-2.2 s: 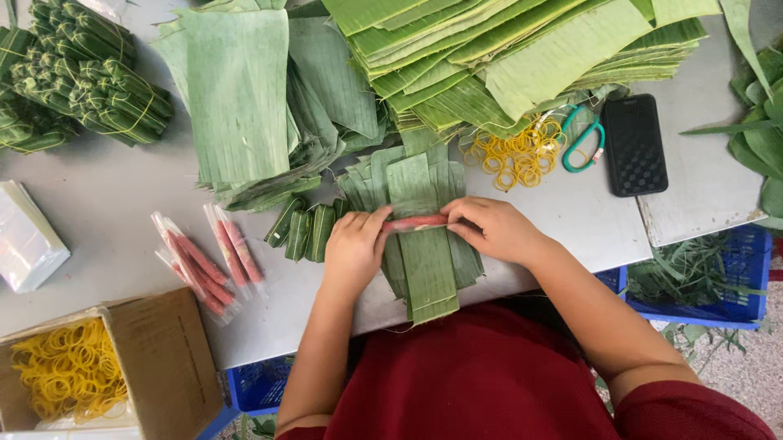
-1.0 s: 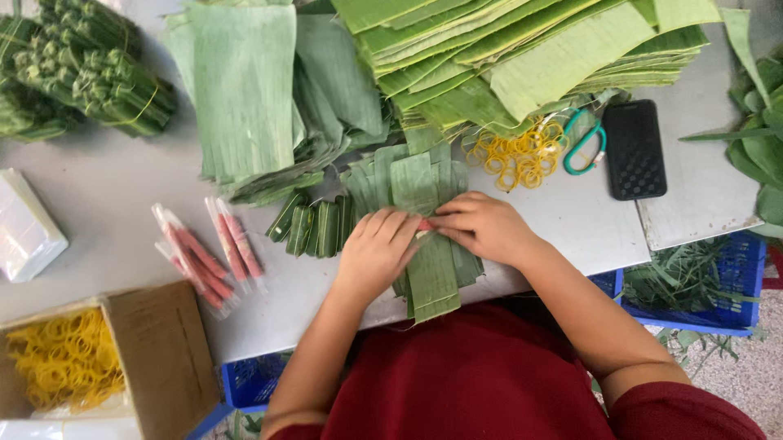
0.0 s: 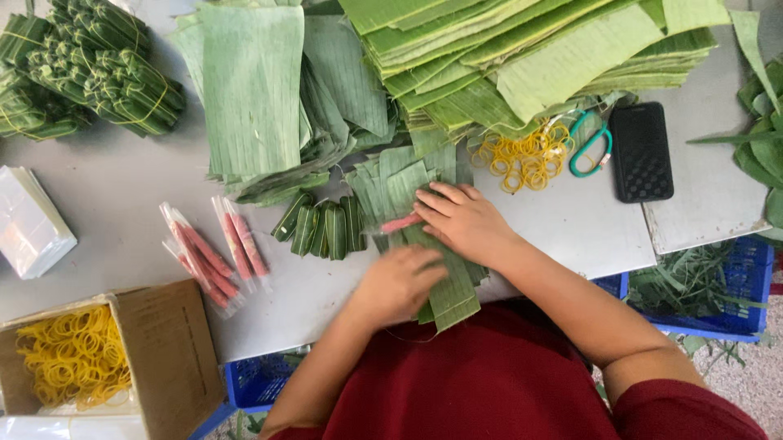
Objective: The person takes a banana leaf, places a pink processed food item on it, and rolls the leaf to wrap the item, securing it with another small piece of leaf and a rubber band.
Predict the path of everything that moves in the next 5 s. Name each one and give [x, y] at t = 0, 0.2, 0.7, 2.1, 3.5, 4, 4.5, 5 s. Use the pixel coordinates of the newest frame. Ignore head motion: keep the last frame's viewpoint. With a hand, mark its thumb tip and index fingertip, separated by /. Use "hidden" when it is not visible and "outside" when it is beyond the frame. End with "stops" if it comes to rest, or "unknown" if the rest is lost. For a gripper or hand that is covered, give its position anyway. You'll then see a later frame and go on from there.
pink sausage in clear plastic: [405, 222] [403, 218] [448, 217] [422, 257] hidden hidden hidden hidden
narrow pale banana leaf strips: [434, 248] [433, 244] [433, 243] [425, 242] [424, 213] [412, 201] [411, 232] [412, 224]
dark green banana leaf wrapper: [440, 171] [440, 171] [440, 171] [440, 171] [440, 171] [438, 243] [424, 256] [433, 250]
left hand: [420, 282]/[440, 264] [412, 302]/[443, 277] [430, 309]/[432, 250] [408, 313]/[430, 267] [420, 245]/[417, 229] [420, 277]/[420, 253] [407, 281]/[412, 259] [414, 268]/[415, 258]
right hand: [429, 228]/[419, 207] [425, 224]/[421, 209] [467, 215]/[453, 224] [470, 295]/[433, 256] [439, 239]/[436, 221] [436, 214]/[427, 194] [442, 275]/[425, 229] [439, 273]/[423, 231]

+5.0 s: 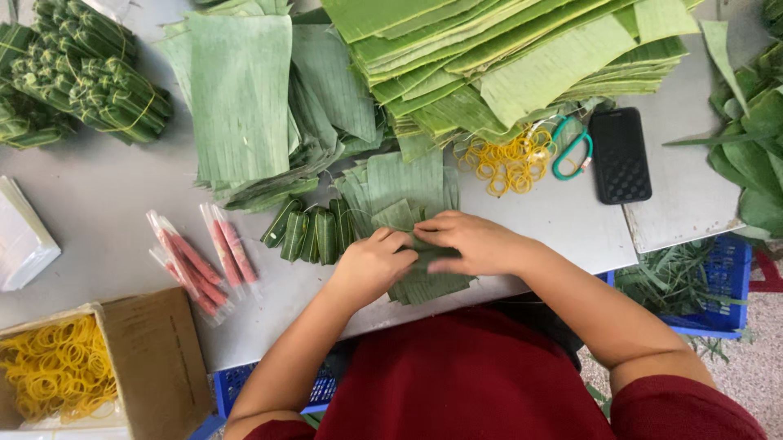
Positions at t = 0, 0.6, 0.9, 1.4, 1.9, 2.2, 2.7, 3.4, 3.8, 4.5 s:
dark green banana leaf wrapper: [427, 251] [421, 254] [420, 254] [420, 256] [403, 226] [411, 222] [403, 198] [415, 231] [410, 232] [413, 258]
left hand: [409, 269]/[410, 259] [408, 286]/[411, 254] [405, 286]/[408, 255] [410, 261]/[408, 251] [401, 224]/[394, 219] [406, 231]/[399, 219] [400, 208]/[396, 191] [417, 230]/[415, 205] [421, 239]/[410, 211] [420, 266]/[424, 229]
right hand: [433, 274]/[417, 233] [437, 279]/[416, 232] [437, 276]/[415, 231] [429, 262]/[418, 231] [415, 247]/[412, 224] [417, 237]/[415, 216] [410, 210]/[409, 193] [435, 220]/[421, 189] [425, 276]/[409, 237] [421, 282]/[407, 244]

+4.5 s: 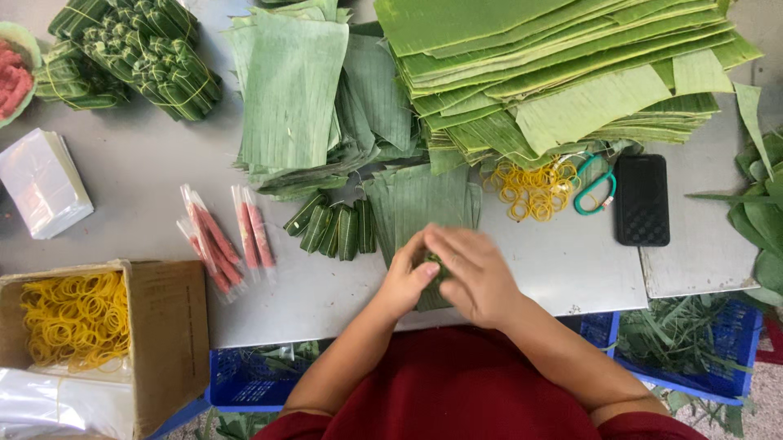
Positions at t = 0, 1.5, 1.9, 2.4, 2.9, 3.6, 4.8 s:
dark green banana leaf wrapper: [433, 262] [472, 283] [460, 293] [430, 256] [417, 244] [417, 263] [376, 292]
yellow rubber band: hidden hidden hidden [452, 250] [436, 289] [422, 267] [379, 292]
left hand: [439, 270]/[443, 238] [474, 318]/[465, 240] [462, 336]/[462, 254] [417, 297]/[439, 225] [435, 288]/[409, 207] [443, 284]/[389, 223] [382, 332]/[372, 243]
right hand: [440, 284]/[433, 245] [476, 250]/[460, 250] [536, 197]/[542, 192] [465, 255]/[466, 251] [453, 311]/[449, 303] [496, 274]/[459, 264] [427, 240]/[427, 245]

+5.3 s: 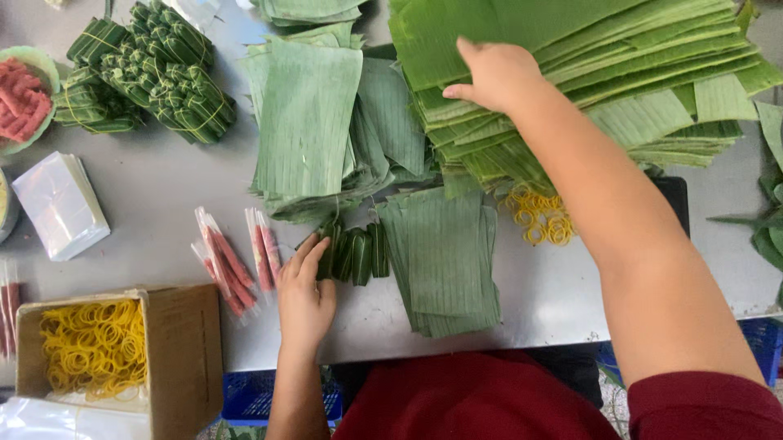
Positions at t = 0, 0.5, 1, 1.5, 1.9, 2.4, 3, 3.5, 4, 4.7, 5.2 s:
dark green banana leaf wrapper: [325, 253] [307, 264] stops
large glossy banana leaf: [508, 24] [526, 17] [552, 6] [562, 10] [572, 5] [574, 4] [577, 1] outside outside stops
bright green banana leaf strips: hidden hidden hidden [418, 47] [372, 17] [459, 31] [464, 34] [380, 3] [470, 275] [463, 324] [444, 262]
left hand: [322, 282]/[324, 239] [409, 133]/[410, 102] [421, 45]/[430, 49] [432, 71]/[428, 69] [399, 40]/[413, 40] [463, 46]/[458, 42] [475, 56]/[473, 57] outside [448, 229]/[476, 231] [467, 329]/[462, 320] [252, 256]/[239, 252]
right hand: [447, 89]/[463, 47] [466, 74]/[468, 67] [458, 69]/[468, 64] [455, 84]/[482, 73] [454, 78]/[479, 76] [492, 64]/[496, 55] [498, 73]/[496, 63] [486, 38]/[482, 52] [484, 291]/[461, 267] [455, 303]/[479, 298] [452, 298]/[432, 284]

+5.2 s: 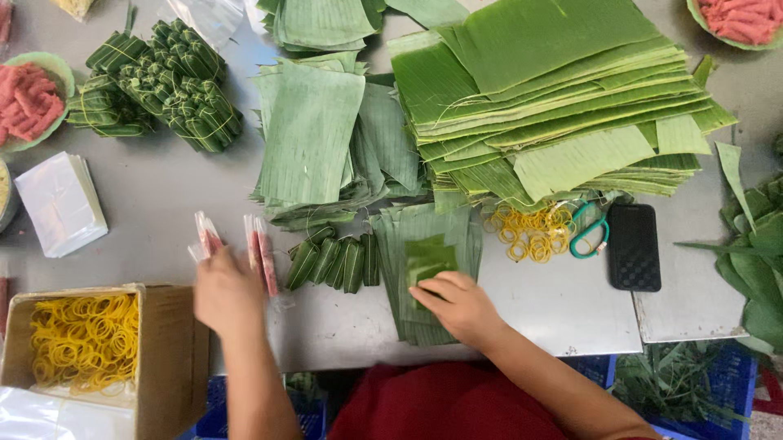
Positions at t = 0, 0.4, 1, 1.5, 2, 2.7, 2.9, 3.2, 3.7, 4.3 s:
pink sausage in clear plastic: hidden [218, 250] [411, 279] [420, 291] [438, 298] [430, 303] [433, 300] [437, 297] [439, 298] hidden
left hand: [250, 258]/[238, 254] [225, 253]/[212, 270] [399, 277]/[409, 270] [408, 285]/[420, 281] [404, 295]/[408, 297] [429, 322]/[428, 301] [428, 311]/[430, 297] [428, 327]/[433, 306] [429, 320]/[433, 305] [430, 288]/[429, 271]
right hand: [437, 304]/[418, 289] [424, 316]/[411, 293] [447, 291]/[437, 283] [448, 298]/[450, 307] [463, 296]/[464, 309] [447, 326]/[436, 306] [448, 317]/[439, 302] [455, 334]/[442, 301] [454, 320]/[442, 299] [445, 287]/[443, 268]

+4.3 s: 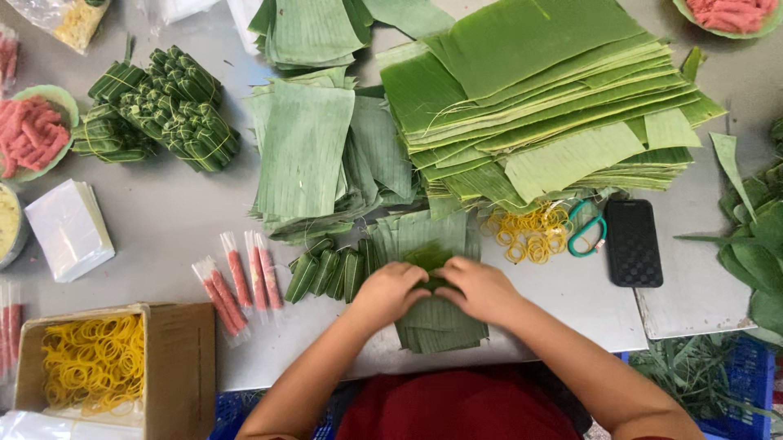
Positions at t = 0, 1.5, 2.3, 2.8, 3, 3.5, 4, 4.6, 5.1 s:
bright green banana leaf strips: [428, 263] [429, 284] [425, 272] hidden hidden hidden hidden hidden hidden
dark green banana leaf wrapper: [434, 306] [434, 306] [434, 292] [428, 282] [427, 274] [425, 264] [421, 243] [417, 236] [420, 275]
left hand: [425, 293]/[423, 277] [426, 305]/[426, 293] [421, 328]/[431, 289] [423, 293]/[425, 279] [422, 283]/[421, 266] [421, 275]/[417, 266] [419, 261]/[418, 244] [416, 251]/[409, 229] [423, 278]/[426, 261]
right hand: [440, 292]/[438, 274] [440, 300]/[433, 287] [454, 321]/[432, 279] [434, 294]/[434, 282] [434, 298]/[432, 279] [433, 283]/[431, 269] [433, 264]/[426, 244] [427, 252]/[422, 226] [432, 304]/[424, 258]

